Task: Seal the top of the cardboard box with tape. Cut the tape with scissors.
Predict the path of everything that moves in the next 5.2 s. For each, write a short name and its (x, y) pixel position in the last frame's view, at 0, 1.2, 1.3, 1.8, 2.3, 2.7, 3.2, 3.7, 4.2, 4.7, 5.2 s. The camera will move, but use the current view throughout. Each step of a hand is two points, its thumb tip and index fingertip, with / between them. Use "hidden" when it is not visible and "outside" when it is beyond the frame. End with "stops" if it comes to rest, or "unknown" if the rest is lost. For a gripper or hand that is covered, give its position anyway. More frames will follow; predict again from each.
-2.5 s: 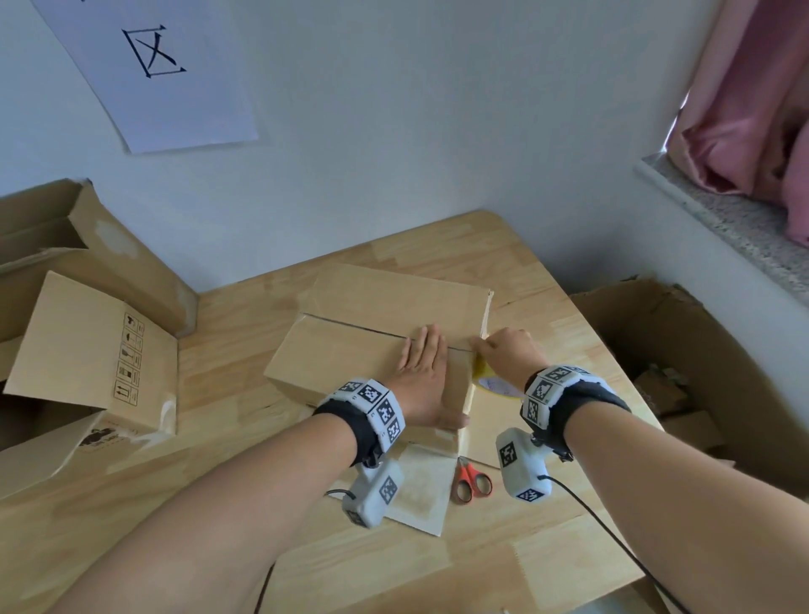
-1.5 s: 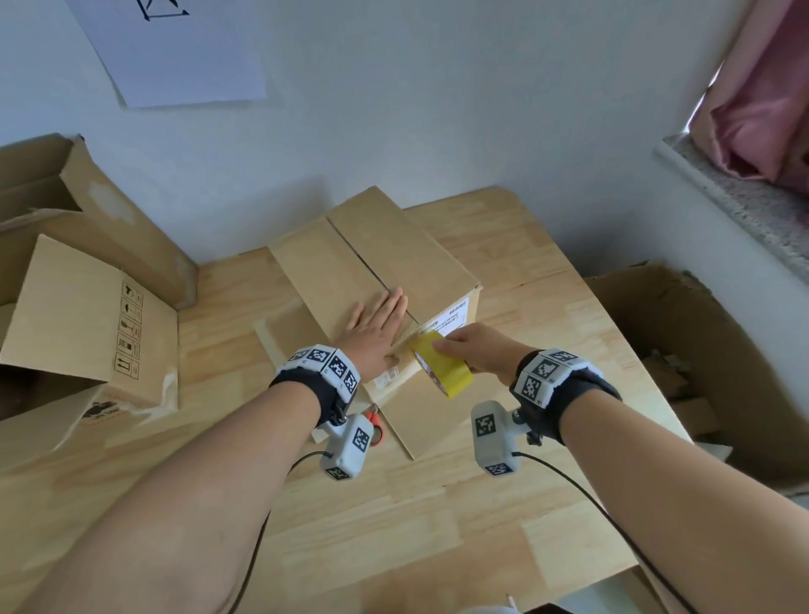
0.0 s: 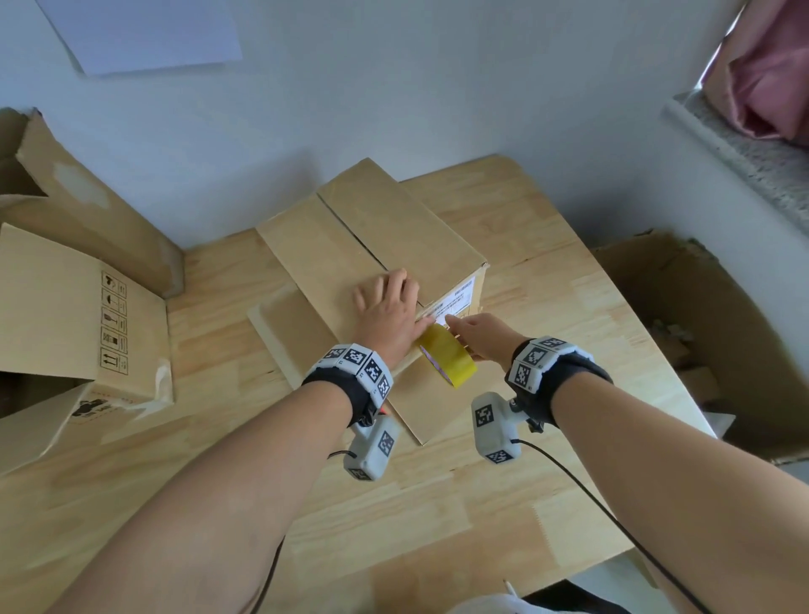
brown cardboard box with white labels: (373, 266) (367, 272) (367, 272) (367, 272) (367, 272) (367, 272) (371, 270) (417, 269) (414, 270) (422, 258) (415, 262)
yellow tape roll: (446, 356) (421, 376) stops
red-handled scissors: (383, 409) (376, 422) (378, 417) (379, 420) (457, 314) (476, 303) (484, 268) (447, 295) (471, 276) (467, 265) (457, 265)
left hand: (429, 332)/(406, 307) (375, 434)/(376, 422) (375, 444)/(374, 426) (379, 426)/(381, 421) (465, 311)/(460, 309) (471, 328)/(472, 321) (411, 354)/(405, 283) (387, 345)/(421, 288) (414, 310)/(420, 283) (422, 242)/(412, 205) (397, 278)/(409, 261)
right hand: (446, 319)/(448, 344) (497, 370)/(484, 363) (505, 373)/(493, 366) (477, 353)/(464, 351) (469, 297)/(461, 302) (462, 309)/(459, 316) (485, 282)/(473, 267) (453, 307)/(442, 295) (461, 282)/(465, 275) (457, 269)/(465, 278) (446, 275)/(460, 281)

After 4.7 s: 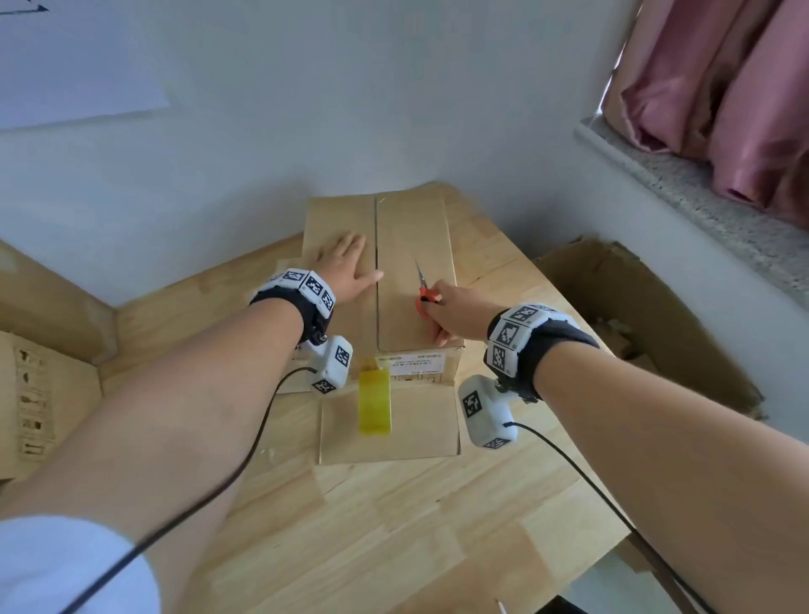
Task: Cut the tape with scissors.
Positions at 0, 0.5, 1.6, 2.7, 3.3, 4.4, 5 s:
yellow tape roll: (374, 400) (374, 400) (370, 424) (365, 447) (363, 441) (353, 468) (381, 485)
red-handled scissors: (427, 292) (417, 293) (403, 322) (423, 390) (405, 387) (466, 411) (472, 419)
left hand: (379, 274)/(364, 238) (359, 313)/(369, 295) (384, 385)/(365, 378) (380, 396)/(380, 396) (382, 395)/(382, 395) (359, 429)/(369, 419) (379, 433)/(391, 420)
right hand: (418, 298)/(426, 305) (408, 305)/(422, 309) (405, 336)/(404, 324) (414, 413)/(442, 402) (396, 411)/(413, 400) (458, 422)/(468, 438) (473, 411)/(477, 416)

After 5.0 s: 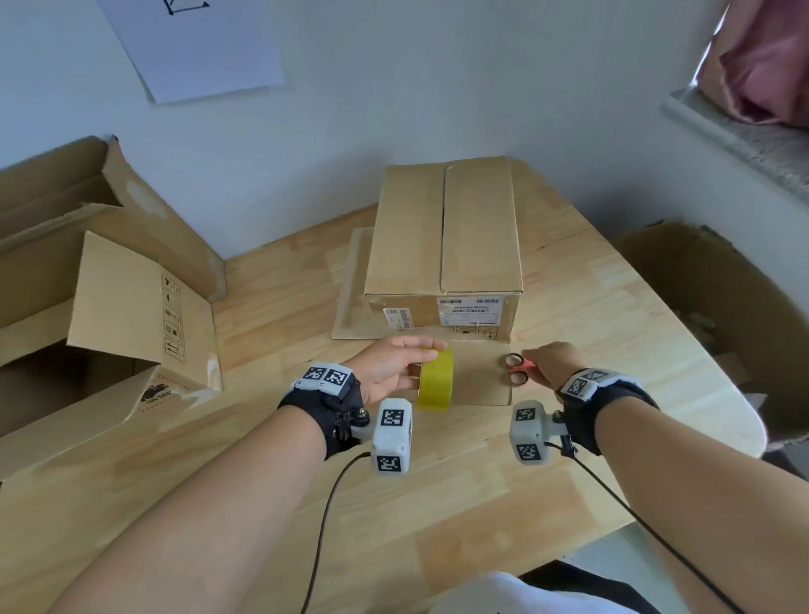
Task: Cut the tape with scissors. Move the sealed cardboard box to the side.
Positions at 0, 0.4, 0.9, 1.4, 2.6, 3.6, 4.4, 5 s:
brown cardboard box with white labels: (444, 249) (444, 249) (444, 249) (444, 249) (439, 250) (441, 245) (443, 244) (429, 256)
yellow tape roll: (436, 379) (515, 345) (572, 341) (634, 355) hidden (618, 336) stops
red-handled scissors: (522, 367) (530, 367) (530, 367) (530, 367) hidden hidden (522, 370) (538, 346)
left hand: (436, 356)/(446, 348) (508, 324)/(517, 312) (560, 313)/(571, 303) (531, 274)/(544, 271) (437, 314)/(444, 312) (434, 285)/(441, 256) (454, 301)/(452, 255) (438, 319)/(440, 267)
right hand: (524, 358)/(527, 360) (526, 315)/(526, 316) (571, 305)/(569, 306) (632, 326)/(630, 325) (459, 286)/(451, 281) (452, 285)/(448, 279) (531, 371)/(526, 368) (537, 297)/(535, 305)

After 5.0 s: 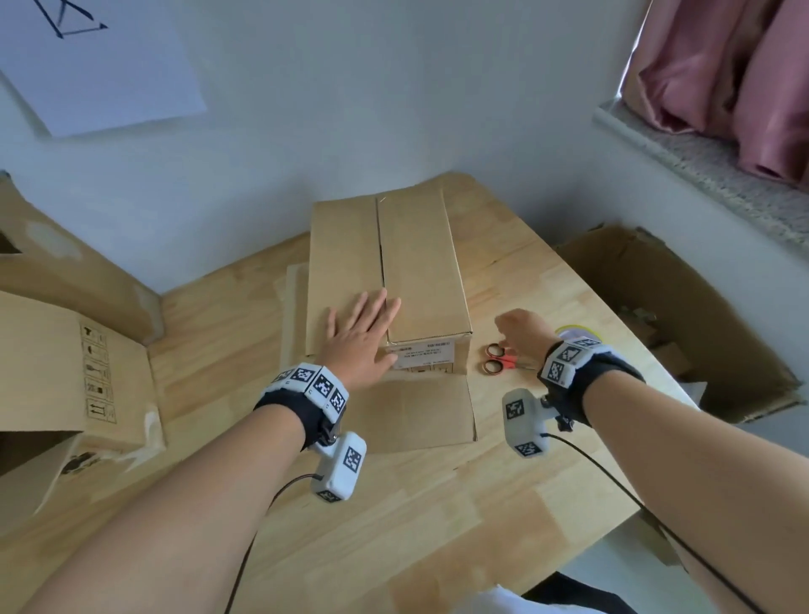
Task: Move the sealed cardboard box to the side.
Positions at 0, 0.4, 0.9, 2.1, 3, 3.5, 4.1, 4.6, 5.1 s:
brown cardboard box with white labels: (386, 284) (386, 302) (387, 296) (382, 233) (390, 272) (382, 259) (352, 297) (356, 290) (354, 284)
left hand: (399, 351)/(398, 297) (394, 327)/(400, 301) (397, 276)/(377, 236) (318, 255)/(233, 180) (362, 166)/(284, 123) (268, 93)/(262, 139) (293, 291)/(276, 263) (302, 285)/(292, 262) (316, 271)/(309, 240)
right hand: (498, 320)/(496, 327) (424, 325)/(445, 329) (417, 322)/(446, 326) (434, 206)/(474, 178) (431, 218)/(468, 166) (435, 211)/(465, 144) (395, 206)/(458, 204) (415, 215)/(468, 177) (404, 210)/(391, 203)

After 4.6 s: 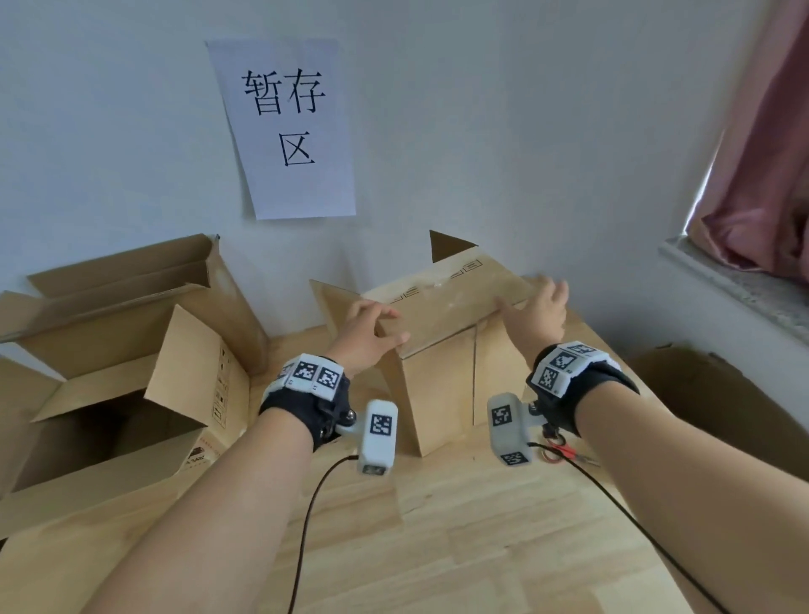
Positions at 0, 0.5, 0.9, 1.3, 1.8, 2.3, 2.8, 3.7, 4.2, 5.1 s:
brown cardboard box with white labels: (445, 344) (444, 339) (449, 340) (449, 340) (450, 340) (450, 340) (449, 340) (451, 339) (452, 340) (453, 328)
red-handled scissors: (564, 452) (564, 452) (564, 452) (564, 452) (564, 452) (564, 452) (564, 452) (564, 452) (564, 452) (541, 462)
left hand: (407, 332)/(400, 316) (420, 323)/(416, 302) (468, 320)/(469, 297) (451, 307)/(443, 278) (437, 297)/(438, 280) (444, 299)/(446, 280) (433, 304)/(433, 296) (442, 282)/(441, 285) (444, 295)/(451, 291) (445, 293)/(454, 288)
right hand: (497, 295)/(541, 274) (490, 291)/(479, 285) (486, 291)/(480, 284) (486, 290)/(478, 284) (486, 292)/(478, 287) (486, 293)/(477, 288) (486, 293)/(477, 288) (483, 291)/(471, 287) (511, 288)/(496, 274) (536, 448)/(542, 446)

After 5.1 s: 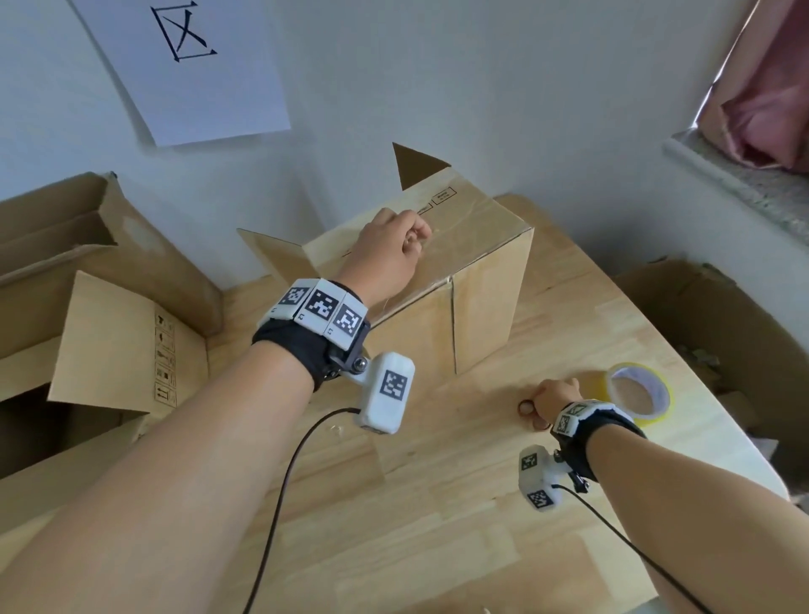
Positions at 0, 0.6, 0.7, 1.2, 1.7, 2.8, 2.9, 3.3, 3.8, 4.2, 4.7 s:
red-handled scissors: (532, 410) (544, 403) (544, 408) (550, 410) (606, 201) (457, 221) (458, 221) (465, 226) (497, 193) (600, 224) (556, 388)
left hand: (414, 238)/(425, 229) (414, 237)/(425, 228) (414, 235)/(424, 226) (411, 234)/(409, 239) (411, 226)/(408, 234) (409, 222)/(407, 226) (410, 221)/(408, 226) (398, 205)/(399, 216) (408, 260)/(439, 229) (405, 267)/(437, 212) (403, 268)/(430, 222)
right hand: (528, 397)/(533, 392) (553, 413)/(565, 404) (555, 415)/(563, 402) (545, 427)/(556, 422) (581, 212)/(584, 200) (471, 235)/(451, 217) (470, 239)/(454, 220) (470, 235)/(468, 226) (477, 208)/(491, 202) (574, 226)/(577, 229) (554, 393)/(550, 400)

